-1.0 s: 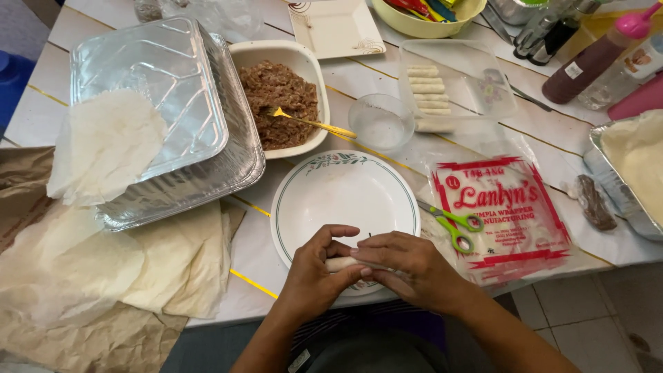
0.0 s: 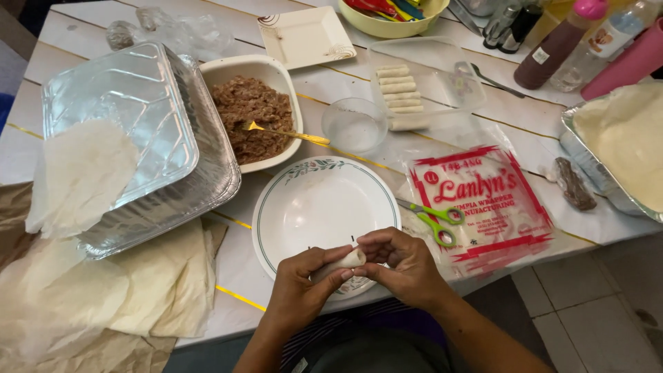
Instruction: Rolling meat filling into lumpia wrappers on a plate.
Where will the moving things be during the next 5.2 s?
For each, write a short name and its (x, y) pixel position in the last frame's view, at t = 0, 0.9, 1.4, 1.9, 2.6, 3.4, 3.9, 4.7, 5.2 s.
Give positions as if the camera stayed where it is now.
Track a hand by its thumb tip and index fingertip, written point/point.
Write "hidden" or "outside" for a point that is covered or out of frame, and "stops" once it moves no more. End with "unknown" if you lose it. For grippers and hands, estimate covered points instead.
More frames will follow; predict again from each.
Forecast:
rolled lumpia: (340, 264) (343, 261) (343, 252) (346, 260) (340, 262) (339, 262) (336, 262) (342, 242) (347, 248)
left hand: (349, 273)/(349, 246) (355, 268)/(354, 250) (352, 259)/(352, 246) (352, 263)/(354, 250) (351, 264)/(350, 254) (349, 270)/(349, 252) (345, 267)/(346, 251) (350, 244)/(350, 230) (355, 252)/(355, 239)
right hand: (357, 272)/(360, 244) (361, 266)/(364, 258) (391, 252)/(388, 236) (353, 258)/(353, 245) (360, 249)/(356, 243) (355, 272)/(357, 243) (379, 253)/(373, 243) (443, 232)/(444, 212) (448, 239)/(450, 218)

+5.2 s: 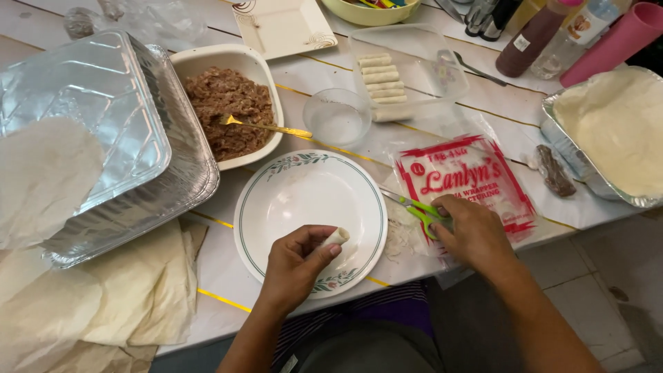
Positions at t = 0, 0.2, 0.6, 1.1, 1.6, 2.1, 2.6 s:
rolled lumpia: (330, 243) (335, 243) (365, 234) (381, 220) (380, 224) (382, 225) (382, 230)
green-handled scissors: (416, 208) (415, 205) (444, 193) (431, 250) (413, 261) (410, 263) (412, 271)
left hand: (339, 248)/(339, 233) (345, 249)/(343, 230) (376, 241)/(376, 223) (391, 225)/(393, 209) (391, 230)/(392, 213) (392, 232)/(392, 217) (393, 237)/(394, 220)
right hand: (433, 229)/(434, 208) (434, 228)/(431, 198) (459, 231)/(462, 200) (440, 289)/(419, 267) (421, 301)/(400, 280) (417, 302)/(399, 283) (415, 310)/(400, 291)

